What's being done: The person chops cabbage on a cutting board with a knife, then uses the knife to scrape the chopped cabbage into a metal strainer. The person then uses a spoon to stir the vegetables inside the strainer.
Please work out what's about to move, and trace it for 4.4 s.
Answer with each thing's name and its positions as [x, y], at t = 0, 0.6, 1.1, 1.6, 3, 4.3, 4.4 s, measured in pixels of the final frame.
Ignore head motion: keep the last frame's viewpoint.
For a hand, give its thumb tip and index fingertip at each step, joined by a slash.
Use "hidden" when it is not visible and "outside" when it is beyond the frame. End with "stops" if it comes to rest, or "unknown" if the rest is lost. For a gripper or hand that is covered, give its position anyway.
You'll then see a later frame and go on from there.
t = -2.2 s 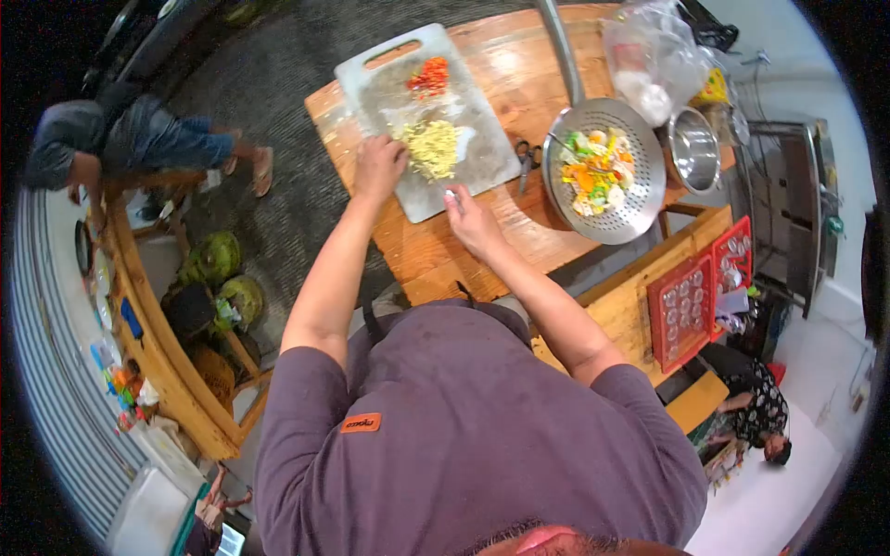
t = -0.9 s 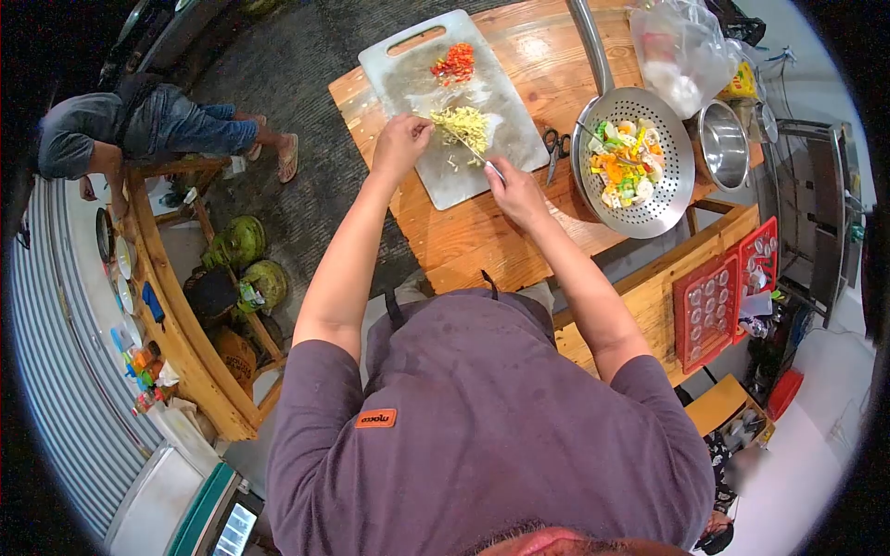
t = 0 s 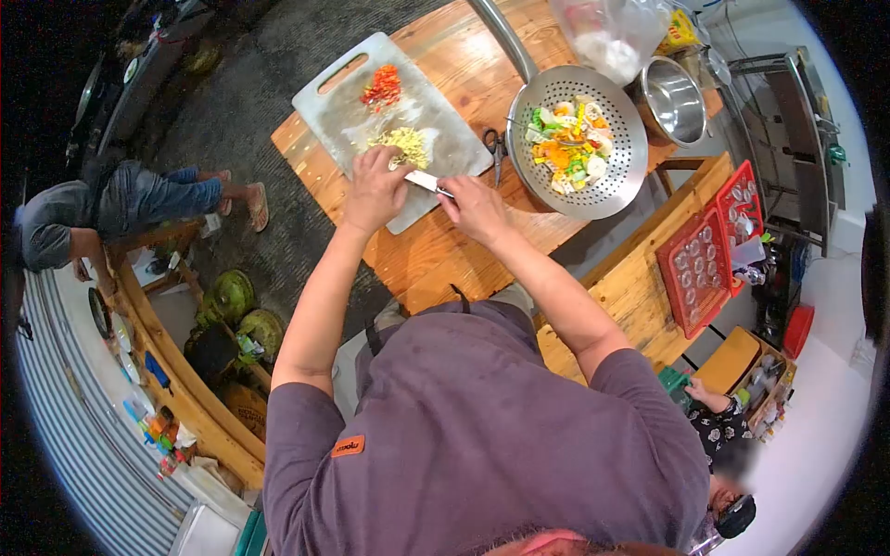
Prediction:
left hand: [403, 183]/[411, 171] [407, 185]/[420, 162] [396, 173]/[400, 156] [389, 168]/[387, 160] [388, 226]/[382, 221] [408, 221]/[404, 221] [408, 223]/[403, 223]
right hand: [442, 198]/[443, 185] [449, 196]/[452, 188] [461, 200]/[465, 190] [443, 208]/[445, 198] [590, 130]/[581, 92] [606, 114]/[596, 90] [607, 119]/[594, 88]

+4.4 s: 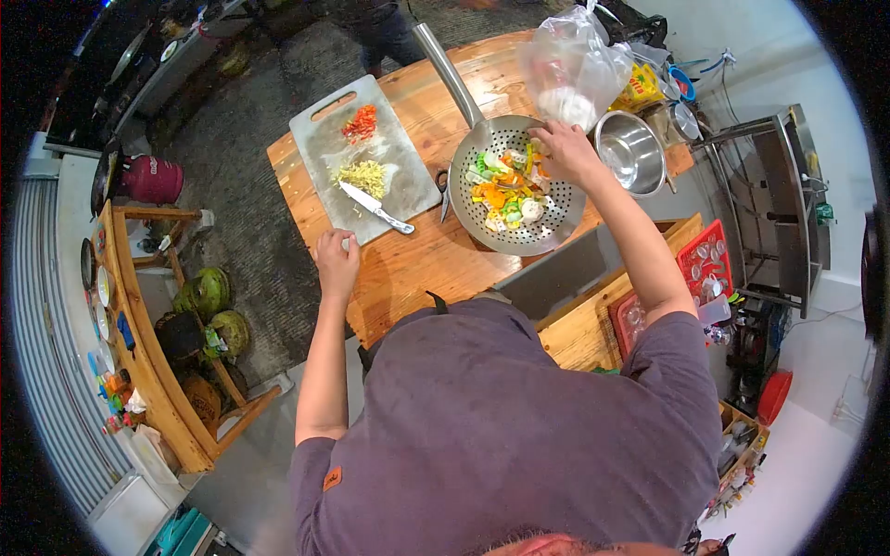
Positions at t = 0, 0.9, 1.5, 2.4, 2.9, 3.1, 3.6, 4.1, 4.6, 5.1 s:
left hand: [353, 238]/[351, 238] [348, 239]/[346, 239] [349, 238]/[345, 239] [359, 231]/[356, 231] [353, 230]/[352, 230] [356, 230]/[354, 230] [352, 233]/[350, 234] [348, 234]/[346, 233] [345, 230]/[340, 230] [328, 219]/[326, 218]
right hand: [545, 165]/[535, 136] [534, 183]/[504, 159] [532, 180]/[527, 157] [498, 220]/[527, 196] [524, 231]/[531, 216] [499, 224]/[521, 204] [534, 211]/[542, 200] [532, 223]/[528, 217] [420, 235]/[420, 220] [379, 221]/[383, 214]

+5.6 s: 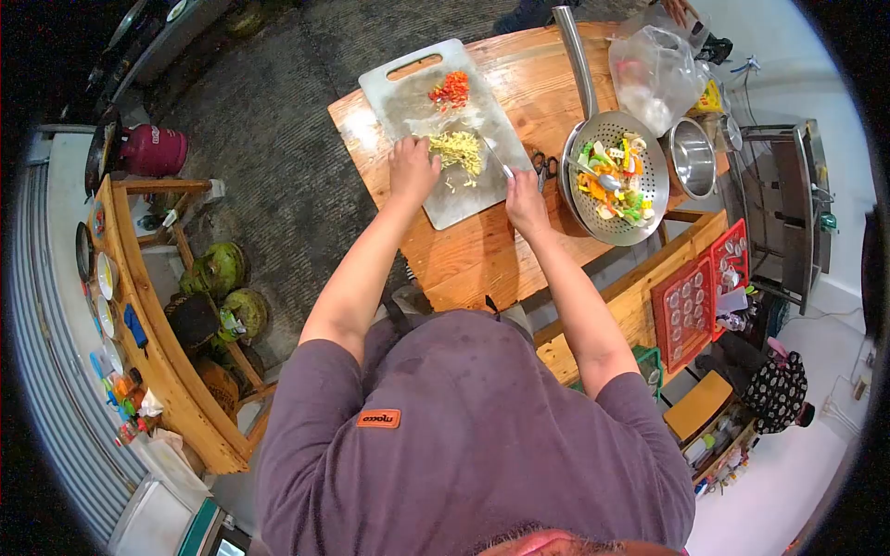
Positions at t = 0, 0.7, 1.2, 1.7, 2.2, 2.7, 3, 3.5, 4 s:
white-handled kitchen knife: [501, 163] [479, 176] [467, 173] [470, 168] [473, 164] [472, 167] [490, 159] [482, 162] [490, 157]
left hand: [437, 156]/[427, 141] [439, 162]/[437, 154] [444, 160]/[440, 159] [445, 160]/[441, 157] [461, 157]/[454, 151] [459, 157]/[455, 150] [458, 157]/[448, 141] [473, 158]/[465, 144] [474, 156]/[466, 143]
right hand: [509, 178]/[511, 170] [487, 196]/[493, 193] [475, 203]/[473, 173] [474, 193]/[472, 168] [477, 185]/[477, 161] [476, 187]/[474, 167] [493, 179]/[492, 161] [485, 184]/[482, 161] [492, 176]/[491, 155]

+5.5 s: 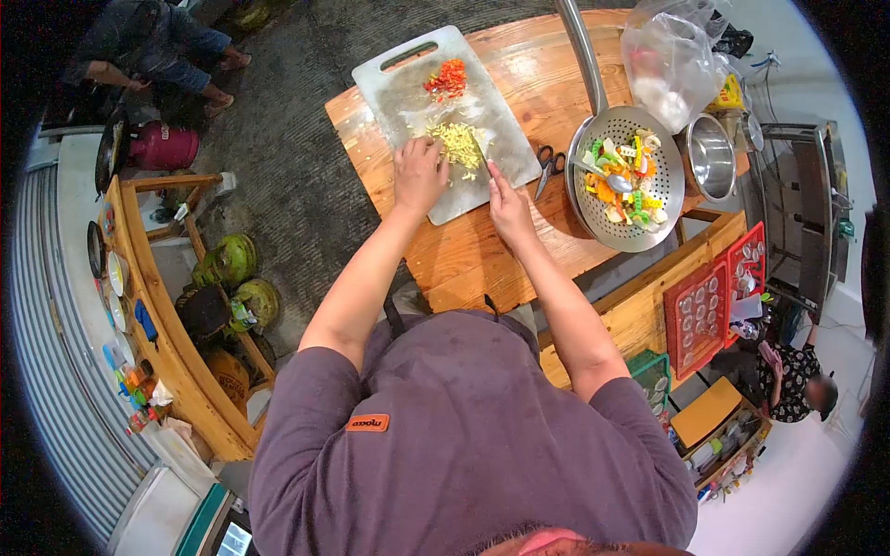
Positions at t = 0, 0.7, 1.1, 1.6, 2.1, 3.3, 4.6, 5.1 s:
white-handled kitchen knife: [485, 158] [476, 160] [476, 156] [469, 156] [467, 155] [468, 155] [458, 165] [456, 164]
left hand: [446, 160]/[441, 143] [442, 168]/[434, 158] [441, 168]/[435, 159] [441, 169]/[435, 156] [440, 170]/[434, 155] [440, 169]/[436, 155] [430, 164]/[434, 152] [423, 156]/[425, 150]
right hand: [490, 183]/[489, 162] [481, 180]/[481, 160] [479, 173]/[478, 152] [472, 175]/[472, 156] [471, 173]/[470, 151] [470, 174]/[470, 153] [461, 186]/[460, 165] [459, 183]/[458, 162]

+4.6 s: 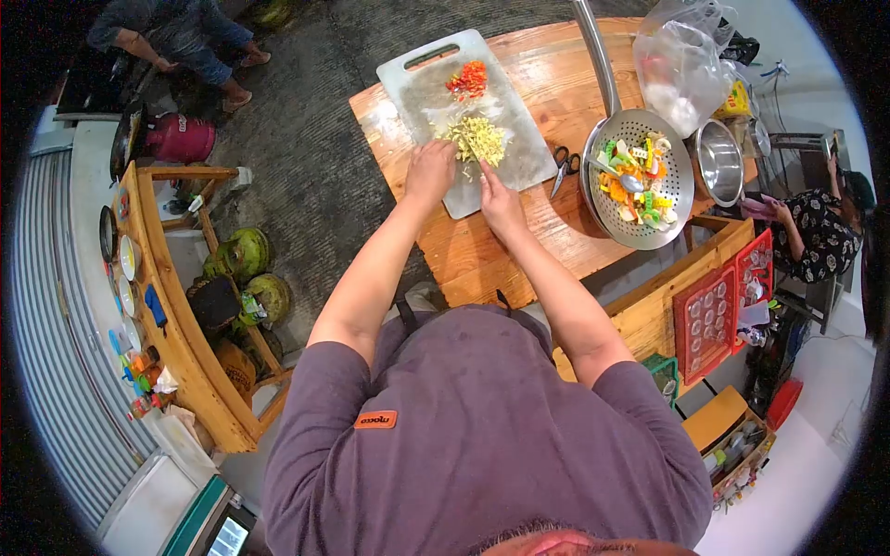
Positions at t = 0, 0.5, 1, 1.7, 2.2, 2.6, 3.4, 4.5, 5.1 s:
white-handled kitchen knife: [478, 161] [476, 160] [473, 161] [489, 160] [497, 164] [496, 164] [487, 165] [476, 169] [474, 168]
left hand: [451, 159]/[455, 147] [445, 150]/[447, 145] [449, 150]/[448, 148] [461, 158]/[455, 155] [465, 164]/[462, 160] [466, 172]/[462, 169] [460, 182]/[458, 174] [452, 187]/[459, 169] [450, 182]/[457, 167]
right hand: [481, 181]/[480, 161] [479, 178]/[478, 158] [477, 186]/[476, 163] [495, 183]/[493, 163] [505, 184]/[502, 164] [502, 186]/[501, 163] [495, 189]/[492, 172] [480, 190]/[479, 169] [479, 189]/[477, 170]

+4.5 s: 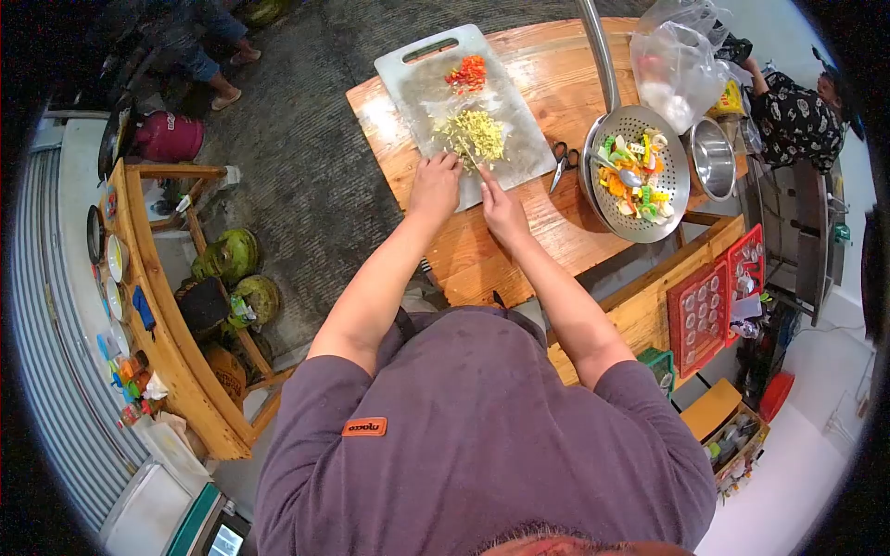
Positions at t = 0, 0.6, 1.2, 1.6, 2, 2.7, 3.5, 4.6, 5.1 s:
white-handled kitchen knife: [477, 163] [475, 162] [479, 157] [487, 156] [504, 161] [524, 132] [523, 202] [518, 207] [522, 219]
white plastic cutting board: [466, 118] [466, 118] [466, 118] [466, 118] [466, 118] [464, 117] [467, 178] stops
left hand: [453, 181]/[459, 163] [451, 176]/[457, 160] [453, 175]/[458, 164] [459, 187]/[458, 167] [467, 195]/[458, 167] [467, 194]/[457, 167] [466, 268]/[458, 235] [471, 258]/[464, 247] [471, 233]/[468, 228]
right hand: [481, 184]/[479, 163] [480, 183]/[478, 164] [485, 181]/[482, 161] [491, 174]/[490, 155] [503, 170]/[508, 164] [524, 149]/[536, 143] [526, 223]/[539, 217] [532, 221]/[538, 215] [532, 234]/[539, 229]

